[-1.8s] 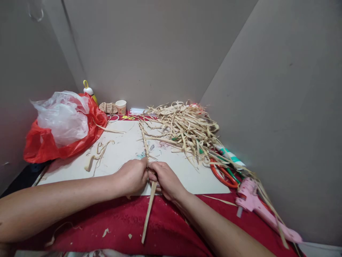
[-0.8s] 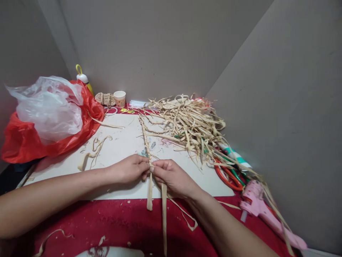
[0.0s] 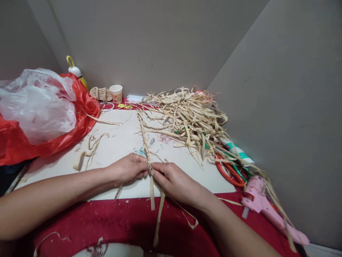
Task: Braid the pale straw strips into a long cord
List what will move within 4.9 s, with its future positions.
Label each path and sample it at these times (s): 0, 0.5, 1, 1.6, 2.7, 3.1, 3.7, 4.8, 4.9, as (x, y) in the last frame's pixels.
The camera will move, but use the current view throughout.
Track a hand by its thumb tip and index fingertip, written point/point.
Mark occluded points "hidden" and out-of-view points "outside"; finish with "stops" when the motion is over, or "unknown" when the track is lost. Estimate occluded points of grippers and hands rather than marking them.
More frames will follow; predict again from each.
left hand: (152, 167)/(146, 174) (150, 167)/(146, 179) (155, 166)/(150, 176) (152, 170)/(151, 180) (149, 174)/(149, 177) (152, 168)/(147, 179) (151, 169)/(147, 177) (148, 170)/(142, 181) (148, 170)/(142, 181)
right hand: (152, 171)/(153, 181) (149, 172)/(149, 185) (146, 189)/(159, 206) (148, 166)/(155, 180) (146, 170)/(151, 176) (147, 170)/(148, 178) (148, 173)/(151, 183) unknown

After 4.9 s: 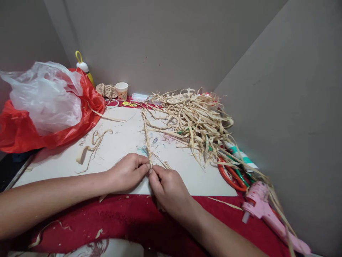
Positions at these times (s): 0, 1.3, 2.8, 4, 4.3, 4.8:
left hand: (150, 167)/(143, 177) (151, 167)/(146, 173) (142, 178)/(145, 182) (145, 171)/(145, 179) (149, 171)/(145, 178) (145, 172)/(141, 179)

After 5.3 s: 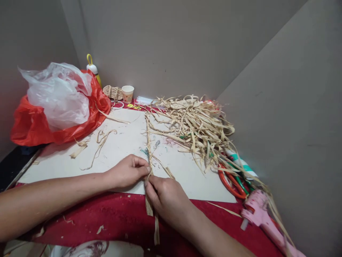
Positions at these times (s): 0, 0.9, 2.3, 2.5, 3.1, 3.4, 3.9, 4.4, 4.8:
braided straw cord: (149, 150) (148, 148) (147, 157) (141, 134) (144, 150) (147, 153) (147, 147) stops
thin curly straw strip: (100, 146) (100, 146) (100, 146) (100, 146) (129, 109) hidden hidden hidden hidden
slender curved straw strip: (113, 119) (113, 119) (113, 119) (113, 119) (113, 119) (107, 114) (161, 109) hidden hidden
small straw scrap: hidden hidden hidden hidden hidden hidden (132, 125) (128, 125) (207, 69)
left hand: (153, 170)/(147, 180) (156, 174)/(151, 183) (149, 175)/(147, 182) (145, 178)/(147, 180) (148, 176)/(146, 181) (149, 176)/(147, 180) (151, 173)/(147, 179) (150, 174)/(147, 179) (152, 171)/(148, 179)
right hand: (147, 182)/(149, 193) (213, 128)/(209, 132) (138, 124)/(135, 122) (103, 141)/(93, 139) (123, 111)/(122, 107) (113, 113)/(113, 115) (163, 106)/(164, 110) (130, 124)/(130, 124) (196, 48)/(194, 51)

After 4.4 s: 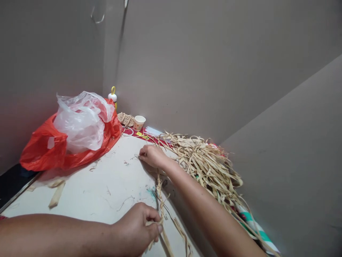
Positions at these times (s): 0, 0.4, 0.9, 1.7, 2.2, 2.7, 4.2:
braided straw cord: (159, 193) (160, 191) (160, 190) (161, 191) (162, 191) (161, 193) (166, 194)
long flat straw strip: (177, 180) (177, 180) (180, 184) (213, 215) outside outside outside
small straw scrap: (138, 156) (231, 132) hidden hidden hidden hidden hidden
left hand: (161, 230)/(158, 237) (165, 228)/(159, 238) (165, 228)/(159, 240) (170, 228)/(163, 240) (169, 231)/(165, 242) (170, 231)/(164, 241) (174, 229)/(168, 237)
right hand: (141, 157)/(140, 156) (222, 114)/(218, 114) (164, 169)/(163, 173) (194, 176)/(194, 176) (173, 233)/(168, 246) (168, 236)/outside (202, 224)/(196, 213)

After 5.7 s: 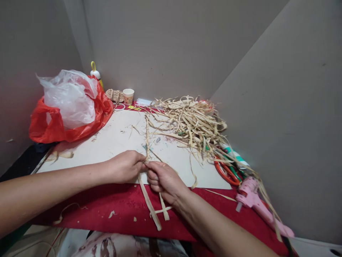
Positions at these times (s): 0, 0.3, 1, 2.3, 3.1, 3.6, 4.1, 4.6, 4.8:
left hand: (144, 166)/(143, 174) (148, 171)/(149, 175) (150, 164)/(153, 164) (156, 162)/(149, 170) (157, 160)/(156, 166) (158, 157)/(152, 164) (149, 165)/(150, 173) (148, 176)/(147, 182) (142, 180)/(147, 179)
right hand: (145, 162)/(148, 169) (145, 164)/(155, 174) (148, 165)/(147, 171) (157, 169)/(161, 180) (151, 191)/(156, 205) (154, 160)/(151, 167) (152, 164)/(156, 175) (150, 163)/(160, 175) (149, 164)/(155, 174)

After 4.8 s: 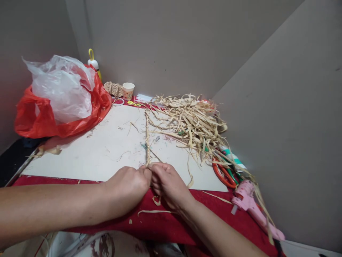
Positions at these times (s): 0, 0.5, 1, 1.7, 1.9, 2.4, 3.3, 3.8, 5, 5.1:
narrow straw strip: hidden hidden hidden hidden hidden hidden (204, 150) (201, 146) (176, 186) (175, 187)
left hand: (139, 181)/(145, 180) (146, 163)/(149, 165) (150, 166)/(150, 175) (154, 165)/(150, 171) (151, 165)/(148, 170) (148, 165)/(140, 166) (148, 164)/(139, 165) (148, 164)/(139, 167) (147, 163)/(138, 164) (147, 162)/(138, 164)
right hand: (147, 165)/(154, 176) (149, 165)/(149, 174) (150, 166)/(149, 177) (152, 168)/(152, 178) (153, 168)/(154, 178) (195, 148)/(192, 147) (202, 139)/(207, 141) (201, 135)/(203, 138) (180, 180)/(179, 183) (180, 180)/(179, 183)

